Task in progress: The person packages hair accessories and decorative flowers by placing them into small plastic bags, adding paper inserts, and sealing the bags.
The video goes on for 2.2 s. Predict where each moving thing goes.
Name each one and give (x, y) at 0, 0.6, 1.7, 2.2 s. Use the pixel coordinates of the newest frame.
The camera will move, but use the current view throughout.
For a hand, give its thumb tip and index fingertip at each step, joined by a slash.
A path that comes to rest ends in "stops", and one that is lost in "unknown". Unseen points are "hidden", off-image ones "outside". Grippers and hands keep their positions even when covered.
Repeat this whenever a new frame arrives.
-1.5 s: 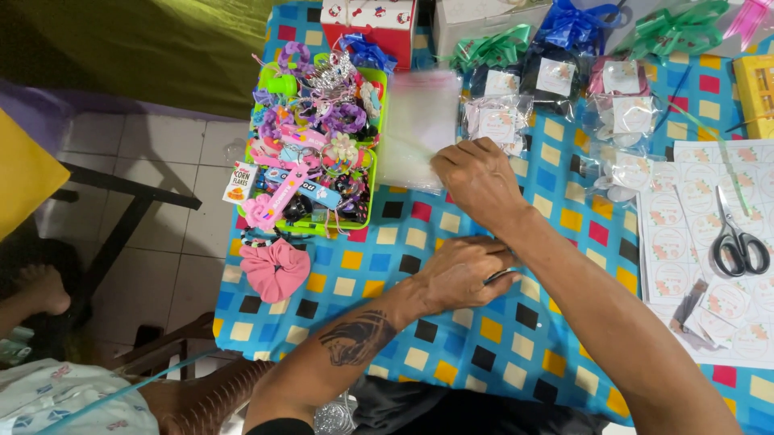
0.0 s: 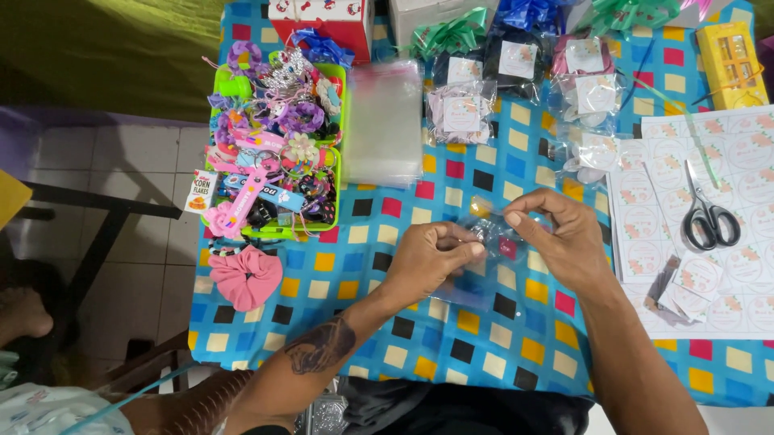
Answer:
small clear plastic bag: (484, 266) (462, 293) (479, 274) (484, 266)
left hand: (486, 249)/(481, 239) (481, 256)/(491, 217) (471, 234)/(474, 236) (467, 229)/(470, 230)
right hand: (506, 215)/(507, 212) (502, 251)/(501, 263) (500, 236)/(491, 220) (506, 216)/(496, 207)

